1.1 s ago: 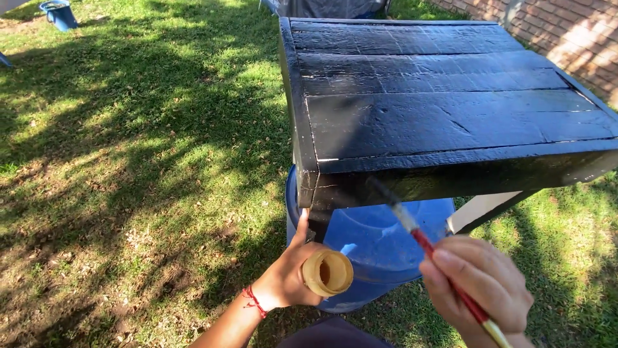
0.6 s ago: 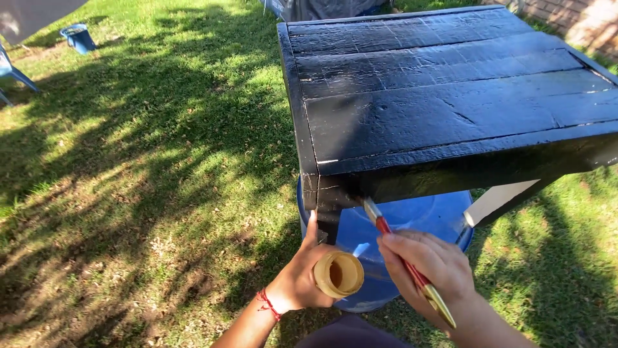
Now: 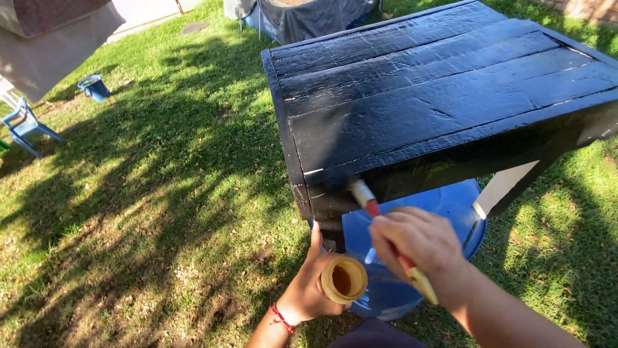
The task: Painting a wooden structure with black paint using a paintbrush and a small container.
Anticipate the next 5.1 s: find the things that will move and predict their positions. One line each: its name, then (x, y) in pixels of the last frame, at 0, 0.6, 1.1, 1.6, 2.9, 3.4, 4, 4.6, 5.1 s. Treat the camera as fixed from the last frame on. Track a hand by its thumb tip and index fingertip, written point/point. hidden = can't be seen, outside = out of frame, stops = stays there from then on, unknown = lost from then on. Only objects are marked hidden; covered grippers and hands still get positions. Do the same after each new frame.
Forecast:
red-handled paintbrush: (388, 237) (355, 253) (474, 242) (449, 222) (449, 222) outside (583, 315) outside outside
small yellowish jar: (342, 278) (337, 283) (338, 284) (334, 283) (317, 273) (326, 273) (377, 285) (537, 264) (544, 258)
left hand: (355, 299)/(355, 281) (355, 305)/(354, 283) (360, 303)/(357, 284) (355, 309)/(352, 273) (330, 261)/(314, 215) (348, 293)/(317, 235) (382, 282)/(391, 273) (523, 254)/(522, 228) (532, 248)/(520, 225)
right hand: (377, 230)/(379, 242) (346, 267)/(343, 253) (447, 237)/(451, 242) (432, 224)/(432, 220) (446, 216)/(431, 213) outside/(616, 233) (568, 318)/(580, 301) outside outside

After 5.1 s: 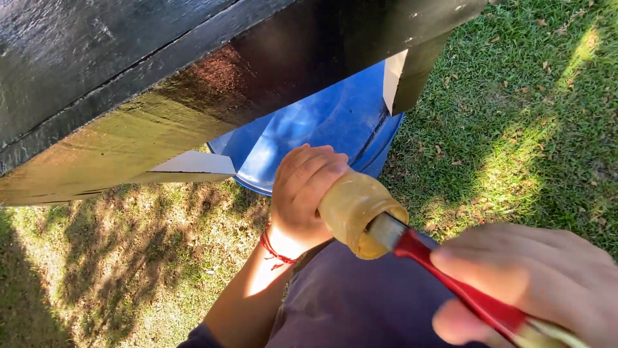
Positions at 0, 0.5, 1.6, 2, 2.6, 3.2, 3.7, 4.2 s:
red-handled paintbrush: (444, 268) (420, 234) (420, 257) (417, 248) (428, 246) (457, 239) (484, 179) (509, 163)
small yellowish jar: (359, 213) (358, 213) (361, 212) (362, 210) (370, 207) (377, 203) (373, 189) (351, 178)
left hand: (353, 197)/(343, 168) (351, 195)/(340, 169) (358, 199)/(339, 168) (361, 193)/(340, 166) (366, 190)/(346, 168) (366, 175)/(353, 159) (383, 186)/(356, 149) (362, 203)/(331, 154)
right hand: (432, 333)/(442, 261) (408, 241)/(411, 230) (427, 289)/(414, 259) (424, 284)/(412, 249) (441, 270)/(417, 244) (455, 251)/(439, 231) (503, 167)/(475, 169) (588, 173)/(527, 148)

